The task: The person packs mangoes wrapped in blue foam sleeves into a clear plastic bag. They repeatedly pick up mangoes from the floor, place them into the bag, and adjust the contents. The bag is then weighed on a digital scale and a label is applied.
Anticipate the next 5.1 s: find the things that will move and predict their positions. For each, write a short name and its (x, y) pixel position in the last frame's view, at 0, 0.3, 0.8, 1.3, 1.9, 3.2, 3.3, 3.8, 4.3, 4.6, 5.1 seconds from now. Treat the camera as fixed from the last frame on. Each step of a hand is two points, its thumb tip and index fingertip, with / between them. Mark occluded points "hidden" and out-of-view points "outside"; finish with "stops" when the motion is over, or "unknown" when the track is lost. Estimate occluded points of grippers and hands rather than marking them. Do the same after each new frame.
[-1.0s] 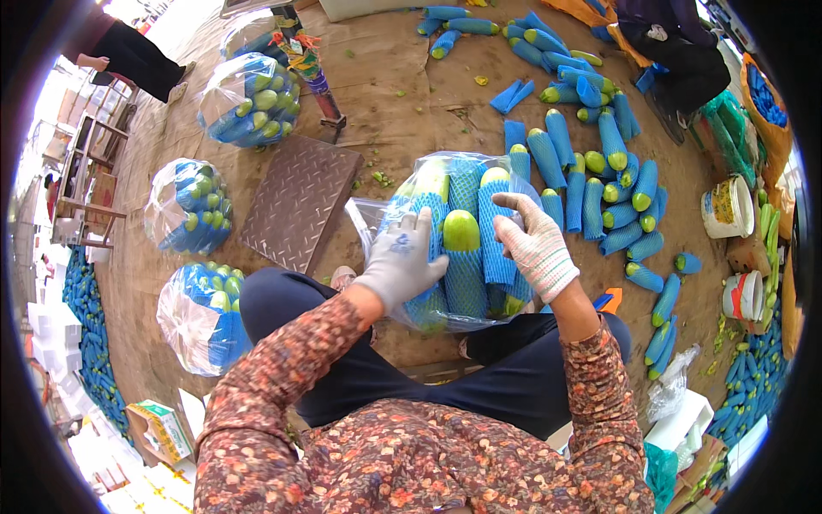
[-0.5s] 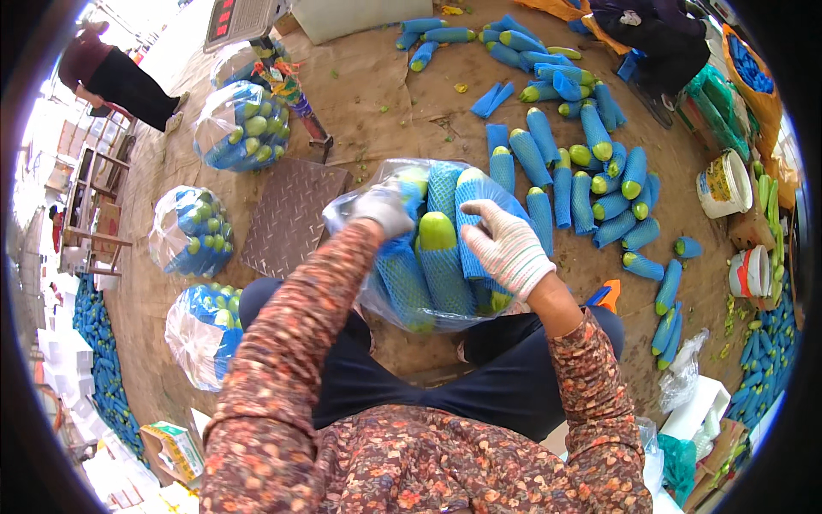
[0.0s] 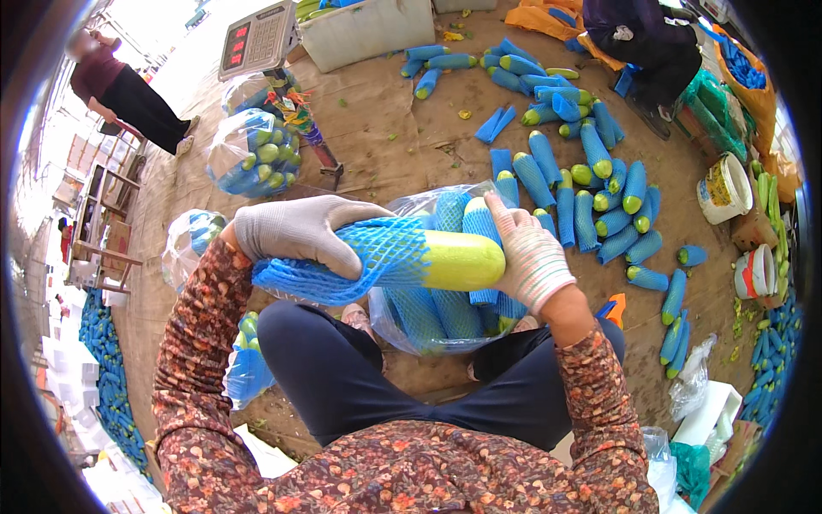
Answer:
green gourd in blue foam sleeve: (392, 257) (398, 237) (468, 189) (438, 187) (439, 217) (496, 244) (500, 249) (442, 247) (423, 220) hidden hidden
clear plastic bag of sleeved gourds: (446, 280) (446, 280) (446, 280) (446, 280) (446, 280) (453, 271) (444, 273) (439, 270) (463, 272) (451, 264) (446, 255)
left hand: (361, 274)/(395, 226) (374, 195)/(402, 201) (471, 205)/(472, 184) (465, 229)/(442, 187) (417, 222)/(422, 192) (427, 278)/(425, 265) (413, 266)/(423, 256) (366, 231)/(388, 213) (391, 239)/(400, 215) (434, 242)/(430, 211) (424, 242)/(417, 211)
right hand: (477, 277)/(490, 195) (468, 292)/(473, 218) (471, 254)/(475, 231) (460, 270)/(486, 206) (472, 260)/(468, 247) (479, 195)/(466, 220) (479, 203)/(467, 228) (403, 224)/(429, 195) (392, 270)/(397, 235) (571, 338)/(583, 317) (546, 419)/(569, 421)

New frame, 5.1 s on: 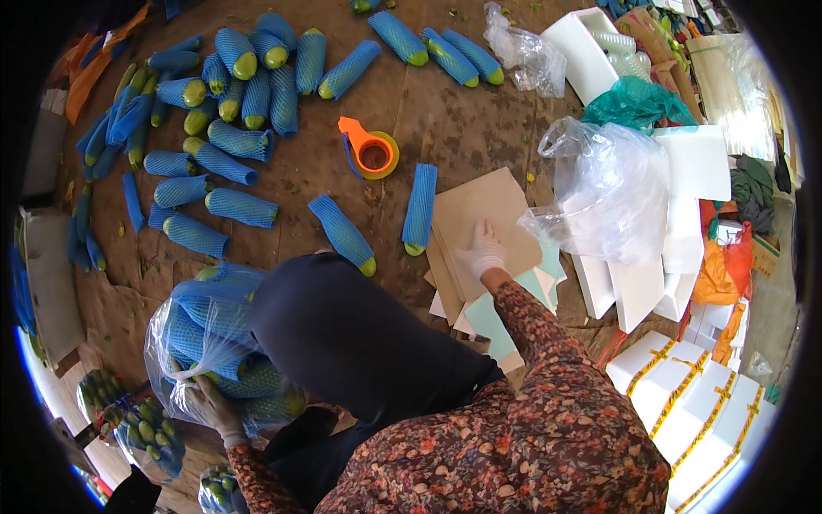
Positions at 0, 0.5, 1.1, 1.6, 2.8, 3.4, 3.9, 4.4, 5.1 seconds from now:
clear plastic bag of sleeved gourds: (221, 344) (219, 348) (222, 353) (214, 379) (231, 333) (218, 354) (206, 376) (213, 389) (235, 352)
white paper sheet: (439, 306) (439, 306) (482, 316) (132, 178) (234, 355) (232, 356) (231, 357) (236, 336) (236, 351)
left hand: (200, 377)/(176, 364) (191, 376)/(173, 368) (191, 373)/(173, 363) (211, 434)/(210, 416) (247, 348)/(206, 324) (243, 350)/(200, 330) (241, 351)/(199, 330) (242, 335)/(208, 319) (340, 368)/(332, 361)
right hand: (463, 249)/(480, 222) (495, 291)/(514, 280) (497, 302)/(502, 300) (172, 55)/(169, 58) (148, 304)/(150, 300) (140, 341)/(135, 341) (123, 360)/(131, 365) (170, 406)/(178, 406) (210, 378)/(203, 372)

